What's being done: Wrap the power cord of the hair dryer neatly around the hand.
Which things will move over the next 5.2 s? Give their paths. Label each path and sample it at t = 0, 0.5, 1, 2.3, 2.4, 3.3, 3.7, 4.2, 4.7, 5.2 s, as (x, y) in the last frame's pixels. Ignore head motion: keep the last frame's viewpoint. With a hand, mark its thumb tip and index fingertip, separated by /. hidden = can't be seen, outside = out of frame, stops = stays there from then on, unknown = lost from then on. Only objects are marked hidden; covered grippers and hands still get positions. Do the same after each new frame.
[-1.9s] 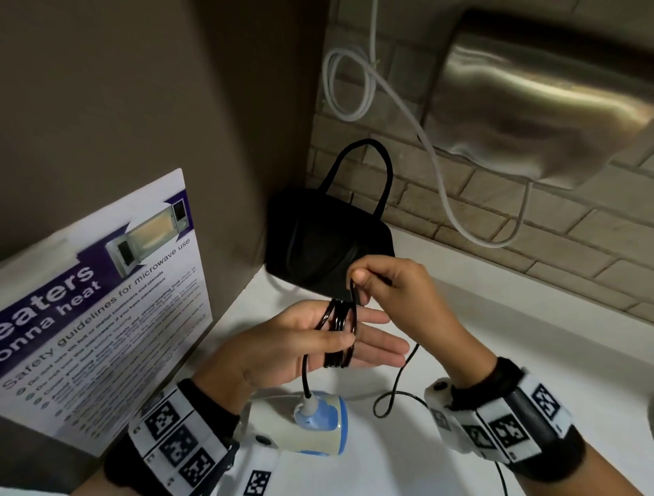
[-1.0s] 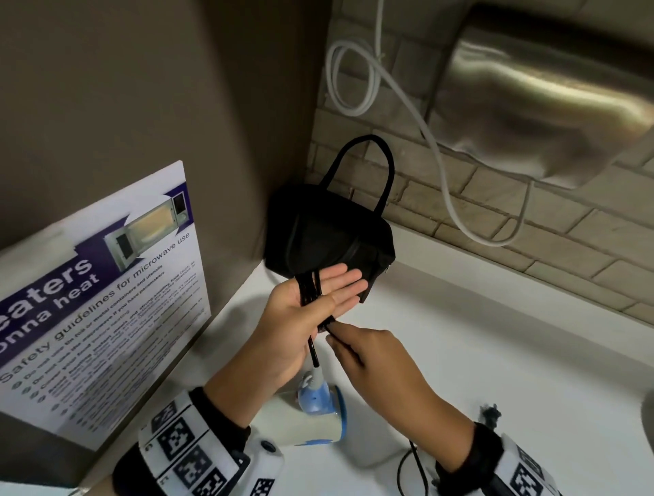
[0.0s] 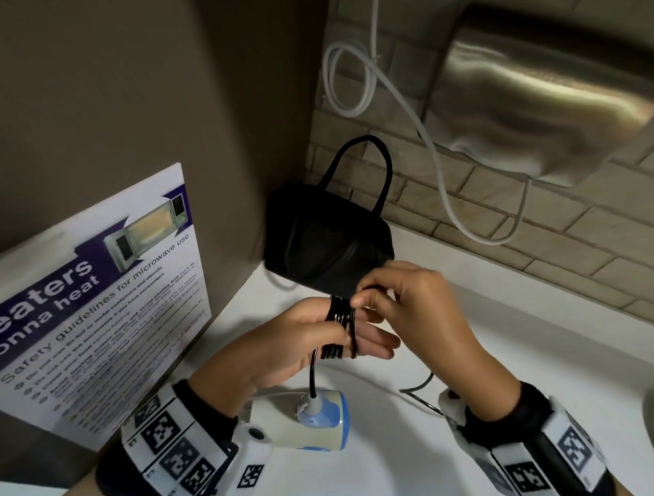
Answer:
white and blue hair dryer: (307, 419) (304, 415) (306, 419) (300, 403) (299, 402) (301, 411) (301, 404) (301, 413) (300, 423) (301, 419)
black power cord with plug: (339, 328) (328, 314) (337, 324) (301, 305) (299, 302) (339, 325) (313, 298) (327, 314) (343, 333) (347, 328)
left hand: (349, 337)/(377, 328) (329, 284)/(355, 284) (347, 297)/(367, 294) (302, 276)/(314, 267) (299, 273)/(312, 265) (355, 313)/(387, 308) (316, 278)/(335, 263) (320, 277)/(349, 281) (340, 285)/(386, 322) (337, 285)/(349, 305)
right hand: (361, 295)/(355, 300) (356, 309)/(347, 305) (340, 331)/(336, 333) (375, 321)/(357, 341) (368, 330)/(351, 350) (348, 341)/(331, 347) (341, 376)/(333, 385) (356, 353)/(349, 358) (355, 278)/(347, 292) (348, 304)/(330, 316)

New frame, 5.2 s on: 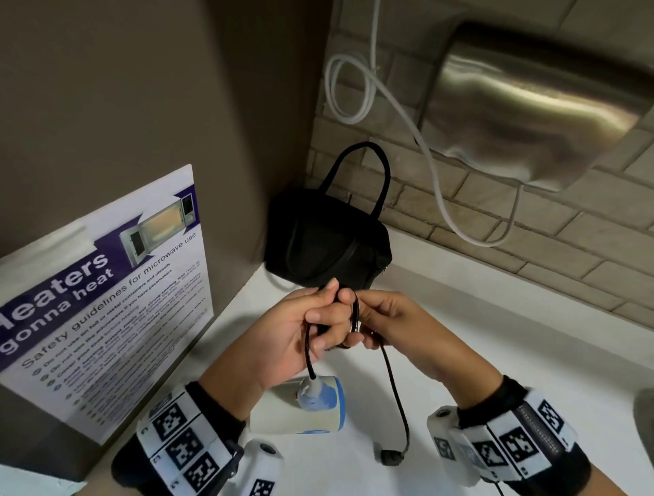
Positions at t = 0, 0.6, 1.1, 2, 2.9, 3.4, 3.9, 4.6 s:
black power cord with plug: (347, 322) (315, 304) (337, 326) (356, 338) (314, 301) (346, 323) (346, 317) (328, 301)
left hand: (338, 280)/(349, 299) (312, 259)/(326, 272) (349, 280)/(362, 310) (352, 278)/(343, 326) (297, 247)/(308, 270) (344, 264)/(327, 312) (343, 277)/(343, 313) (311, 279)/(322, 303)
right hand: (348, 300)/(331, 311) (344, 355)/(322, 358) (341, 320)/(344, 327) (343, 303)/(348, 305) (347, 339)/(347, 327) (343, 306)/(337, 306) (347, 301)/(350, 316) (375, 316)/(367, 337)

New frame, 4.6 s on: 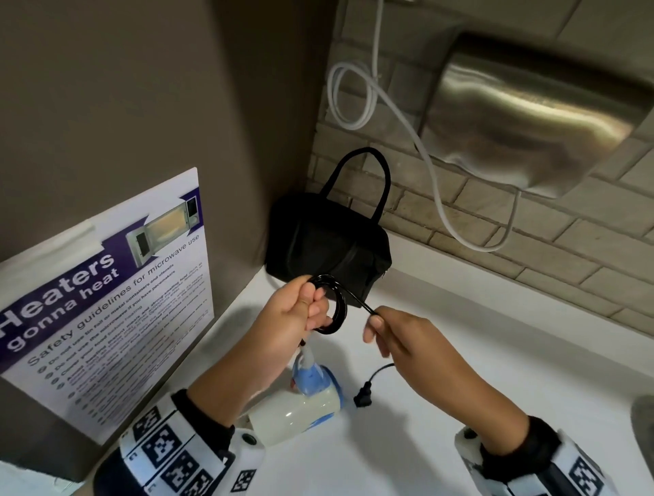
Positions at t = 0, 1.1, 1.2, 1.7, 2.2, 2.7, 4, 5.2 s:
white and blue hair dryer: (298, 406) (301, 400) (301, 399) (304, 400) (302, 399) (302, 398) (295, 390) (301, 403)
black power cord with plug: (328, 304) (349, 312) (349, 312) (347, 307) (339, 306) (329, 302) (309, 287) (340, 311)
left hand: (312, 282)/(322, 305) (330, 294)/(337, 309) (335, 294)/(344, 313) (334, 285)/(347, 300) (316, 281)/(329, 296) (310, 283)/(339, 288) (288, 270)/(314, 285) (320, 295)/(350, 296)
right hand: (375, 319)/(367, 340) (384, 290)/(380, 287) (372, 284)/(368, 279) (353, 294)/(339, 295) (352, 300)/(341, 300) (362, 346)/(346, 304) (405, 355)/(396, 375) (372, 330)/(370, 316)

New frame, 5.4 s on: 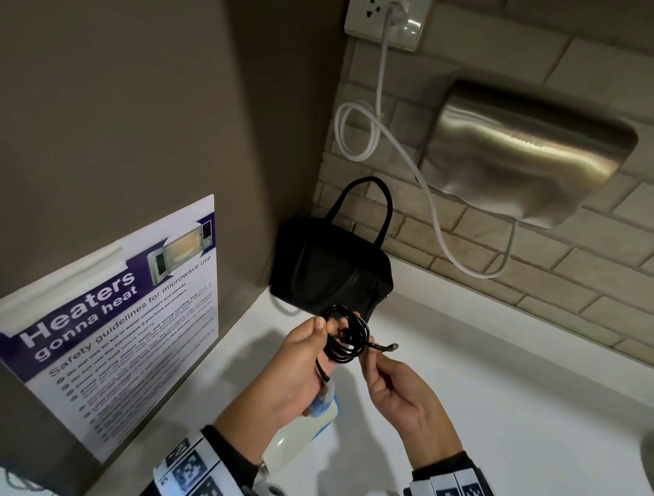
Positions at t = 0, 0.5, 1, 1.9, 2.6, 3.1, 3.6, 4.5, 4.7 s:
black power cord with plug: (343, 333) (348, 336) (349, 335) (333, 326) (346, 325) (339, 315) (329, 314) (346, 332) (346, 332)
left hand: (326, 318)/(352, 329) (328, 320)/(350, 330) (332, 319)/(356, 326) (316, 308)/(341, 308) (330, 300)/(354, 303) (321, 292)/(349, 297) (313, 284)/(334, 296) (328, 297)/(350, 312) (327, 300)/(351, 314)
right hand: (369, 353)/(365, 338) (348, 356)/(346, 342) (349, 344)/(338, 336) (365, 379)/(340, 350) (356, 353)/(346, 342) (347, 339)/(335, 327) (342, 415)/(324, 425) (373, 360)/(362, 354) (365, 356)/(359, 343)

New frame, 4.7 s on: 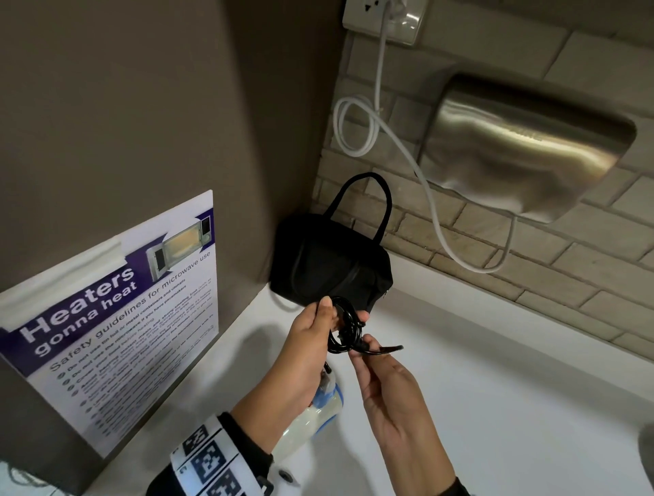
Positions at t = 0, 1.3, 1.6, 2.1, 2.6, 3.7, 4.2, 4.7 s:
white and blue hair dryer: (312, 416) (310, 424) (312, 426) (317, 430) (310, 418) (300, 415) (296, 422) (299, 424)
black power cord with plug: (345, 327) (348, 317) (352, 329) (367, 323) (340, 306) (338, 319) (343, 323) (347, 325)
left hand: (327, 295)/(350, 309) (331, 296)/(347, 296) (336, 312)/(353, 309) (357, 321)/(369, 311) (326, 285)/(352, 290) (327, 290)/(345, 302) (329, 293)/(351, 301) (332, 301)/(354, 305)
right hand: (365, 351)/(359, 338) (353, 349)/(351, 337) (347, 351)/(344, 333) (357, 325)/(332, 319) (356, 371)/(347, 333) (369, 395)/(354, 404) (368, 367)/(355, 347) (350, 358)/(342, 346)

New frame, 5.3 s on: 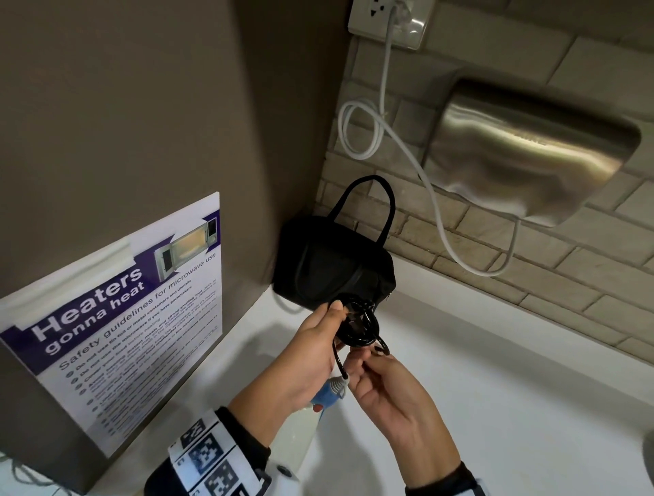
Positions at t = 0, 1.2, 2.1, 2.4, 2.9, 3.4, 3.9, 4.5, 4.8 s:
white and blue hair dryer: (305, 425) (310, 425) (301, 416) (304, 425) (305, 419) (306, 422) (308, 424) (309, 416) (337, 444)
black power cord with plug: (356, 322) (362, 322) (366, 324) (359, 325) (375, 342) (368, 338) (364, 343) (368, 330) (391, 337)
left hand: (341, 304)/(360, 306) (348, 317)/(363, 309) (360, 305)/(377, 309) (377, 319)/(375, 294) (384, 340)/(396, 325) (378, 320)/(387, 320) (375, 329)/(363, 317) (336, 395)/(335, 378) (362, 392)/(359, 373)
right hand: (355, 352)/(354, 329) (351, 328)/(358, 314) (370, 262)/(389, 263) (375, 274)/(365, 266) (370, 268)/(364, 261) (381, 274)/(371, 267) (382, 304)/(373, 303) (390, 309)/(378, 300) (413, 319)/(418, 340)

